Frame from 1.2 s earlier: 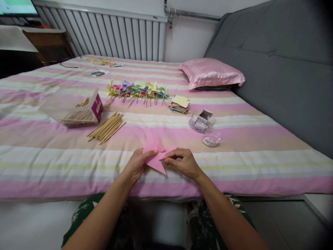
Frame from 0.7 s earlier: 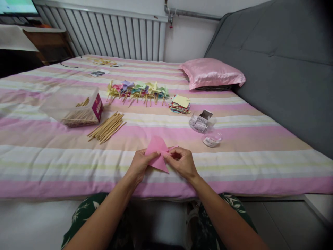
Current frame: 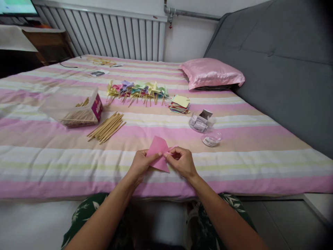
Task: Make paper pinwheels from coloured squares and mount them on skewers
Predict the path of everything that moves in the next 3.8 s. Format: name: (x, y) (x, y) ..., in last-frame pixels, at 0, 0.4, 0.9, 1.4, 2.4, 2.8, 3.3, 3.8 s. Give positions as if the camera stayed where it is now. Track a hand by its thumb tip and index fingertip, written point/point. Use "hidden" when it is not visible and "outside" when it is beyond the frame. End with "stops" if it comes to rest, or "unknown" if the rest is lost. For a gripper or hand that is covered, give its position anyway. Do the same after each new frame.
right hand: (165, 154)/(167, 158) (164, 155)/(167, 160) (165, 154)/(174, 141) (164, 154)/(173, 141) (166, 153)/(167, 156) (165, 154)/(167, 157) (165, 153)/(167, 158) (165, 154)/(175, 144)

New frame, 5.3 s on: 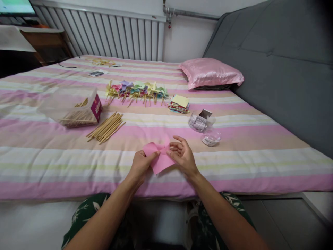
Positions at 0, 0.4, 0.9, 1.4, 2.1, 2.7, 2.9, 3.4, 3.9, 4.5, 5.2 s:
pink paper pinwheel: (160, 155) (155, 150) (156, 151) (155, 151) (157, 150) (158, 150) (159, 150) (158, 148) (159, 151) (160, 151) (153, 142)
left hand: (161, 152)/(160, 152) (154, 146)/(152, 147) (155, 147)/(154, 148) (157, 149)/(155, 152) (158, 150)/(157, 154) (159, 151)/(158, 153) (159, 151)/(158, 154) (159, 151)/(157, 156) (160, 153)/(159, 157) (159, 150)/(160, 152) (150, 143)/(150, 143)
right hand: (168, 151)/(173, 137) (167, 162)/(159, 156) (164, 161)/(156, 158) (161, 159)/(160, 158) (164, 155)/(164, 156) (165, 154)/(165, 156) (165, 154)/(165, 156) (163, 155)/(164, 158) (172, 149)/(176, 143) (173, 148)/(170, 145) (167, 157)/(164, 144)

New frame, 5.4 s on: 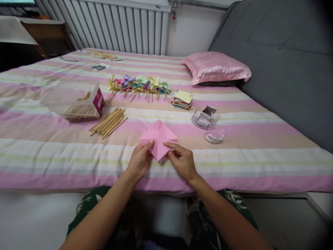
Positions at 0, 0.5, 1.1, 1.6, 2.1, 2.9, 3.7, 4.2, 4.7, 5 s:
pink paper pinwheel: (159, 140) (159, 150) (158, 150) (159, 151) (160, 152) (160, 153) (161, 148) (164, 152) stops
left hand: (156, 141)/(157, 139) (153, 142)/(155, 143) (157, 147)/(157, 148) (159, 149)/(159, 151) (161, 150)/(162, 151) (163, 154)/(162, 152) (163, 149)/(160, 147) (166, 152)/(165, 149) stops
right hand: (169, 152)/(163, 144) (173, 153)/(165, 152) (168, 157)/(164, 156) (165, 158)/(165, 161) (165, 157)/(167, 160) (165, 156)/(167, 160) (165, 152)/(173, 139) (168, 151)/(169, 153) stops

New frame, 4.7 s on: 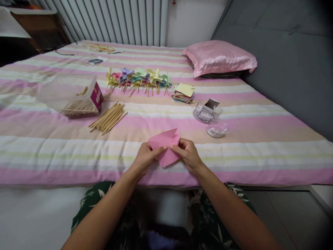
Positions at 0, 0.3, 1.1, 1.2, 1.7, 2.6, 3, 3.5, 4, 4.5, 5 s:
pink paper pinwheel: (166, 147) (165, 147) (156, 140) (156, 139) (156, 140) (158, 140) (160, 141) (162, 142) (161, 142) (160, 142) (163, 143)
left hand: (168, 147)/(168, 146) (168, 147)/(167, 146) (158, 138)/(156, 136) (156, 137)/(154, 135) (156, 138)/(155, 136) (161, 143)/(160, 143) (162, 143)/(162, 143) (163, 144)/(162, 143) (163, 144)/(161, 143) (163, 144)/(161, 142) (165, 146)/(164, 145)
right hand: (170, 146)/(171, 147) (169, 146)/(172, 149) (175, 143)/(176, 137) (174, 146)/(172, 142) (163, 156)/(156, 151) (165, 147)/(165, 148) (166, 146)/(166, 147) (167, 145)/(168, 147) (166, 146)/(167, 148) (165, 147)/(171, 146) (168, 147)/(171, 147)

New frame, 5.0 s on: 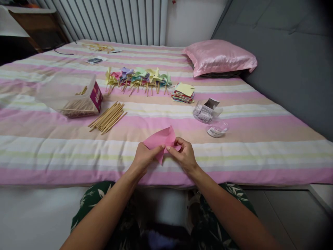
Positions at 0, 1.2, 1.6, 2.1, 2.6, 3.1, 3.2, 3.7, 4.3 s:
pink paper pinwheel: (163, 143) (164, 157) (164, 157) (160, 150) (152, 141) (154, 143) (154, 143) (154, 142) (157, 142)
left hand: (164, 146)/(164, 144) (165, 149)/(164, 155) (167, 157)/(167, 156) (162, 149)/(162, 149) (154, 138)/(152, 140) (157, 140)/(154, 142) (157, 140)/(154, 143) (157, 141)/(155, 143) (161, 143)/(158, 147)
right hand: (167, 147)/(170, 147) (169, 156)/(169, 158) (168, 157)/(168, 160) (173, 145)/(171, 138) (166, 154)/(164, 149) (158, 157)/(153, 150) (157, 157)/(153, 152) (160, 150)/(160, 151) (164, 147)/(165, 151)

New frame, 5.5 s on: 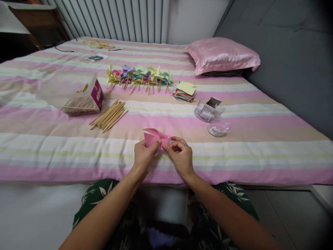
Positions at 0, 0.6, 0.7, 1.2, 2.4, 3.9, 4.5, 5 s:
pink paper pinwheel: (159, 140) (163, 145) (163, 145) (164, 145) (163, 145) (164, 142) (169, 146) (168, 159)
left hand: (161, 141)/(159, 146) (164, 145)/(161, 148) (164, 145)/(162, 147) (165, 146)/(161, 149) (167, 146)/(165, 149) (164, 143)/(160, 149) (170, 148)/(166, 150) (170, 154)/(170, 154)
right hand: (164, 145)/(168, 149) (171, 144)/(169, 142) (171, 144)/(169, 143) (171, 145)/(169, 144) (169, 145)/(167, 145) (173, 142)/(179, 129) (171, 146)/(174, 150) (174, 160)/(179, 160)

